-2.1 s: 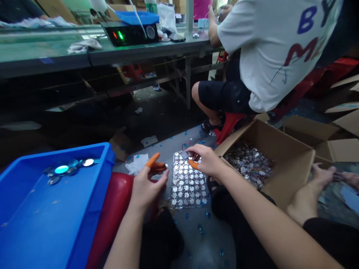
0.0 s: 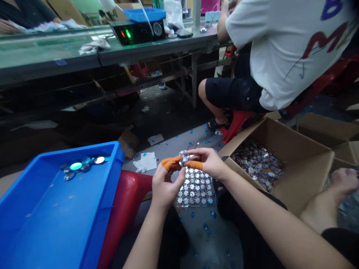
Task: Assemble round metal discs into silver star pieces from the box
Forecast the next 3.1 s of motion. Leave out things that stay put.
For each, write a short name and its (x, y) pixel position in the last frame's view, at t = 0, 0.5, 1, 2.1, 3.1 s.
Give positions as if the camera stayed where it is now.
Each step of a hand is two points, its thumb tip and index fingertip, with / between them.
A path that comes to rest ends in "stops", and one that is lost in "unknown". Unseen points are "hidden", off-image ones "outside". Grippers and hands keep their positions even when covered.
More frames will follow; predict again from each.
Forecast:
round metal disc: (182, 162) outside hidden hidden hidden
silver star piece: (185, 158) (183, 166) outside hidden hidden
left hand: (184, 170)/(180, 158) outside unknown

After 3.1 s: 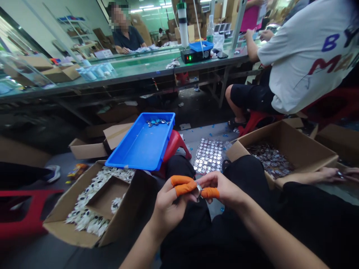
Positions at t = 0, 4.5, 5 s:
right hand: (200, 198)/(192, 187) (210, 148)/(209, 148) (210, 156)/(207, 154)

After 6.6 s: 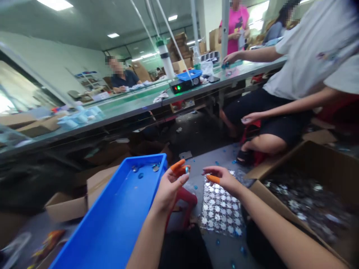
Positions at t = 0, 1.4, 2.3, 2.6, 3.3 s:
round metal disc: (187, 170) (209, 172) (209, 172) (209, 173) (204, 170)
left hand: (187, 175)/(182, 162) (210, 176)/(210, 177) (211, 174)/(210, 177) (210, 175)/(209, 178) (205, 174)/(204, 175)
right hand: (206, 178)/(202, 170) (211, 176)/(207, 165) (212, 175)/(207, 164) (212, 176)/(207, 165) (206, 173)/(208, 161)

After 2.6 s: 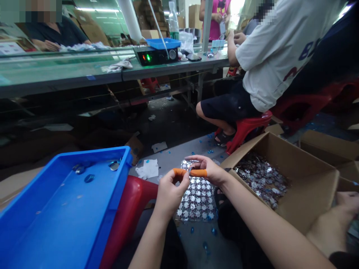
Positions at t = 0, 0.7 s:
round metal disc: (188, 171) (181, 168)
left hand: (189, 173)/(188, 176) (182, 171)/(181, 172)
right hand: (191, 174)/(185, 159) (183, 170)/(186, 154)

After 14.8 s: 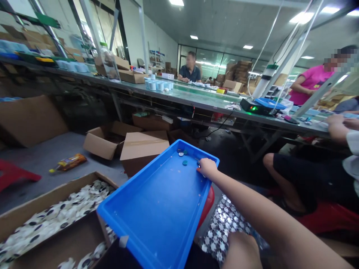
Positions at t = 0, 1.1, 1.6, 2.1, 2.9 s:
blue-filmed metal disc: hidden (188, 161) (207, 161) (269, 209) (278, 218)
right hand: (199, 168)/(201, 166) (184, 166)/(187, 160) (207, 168)/(206, 160) (269, 219)/(267, 202) (290, 228)/(280, 213)

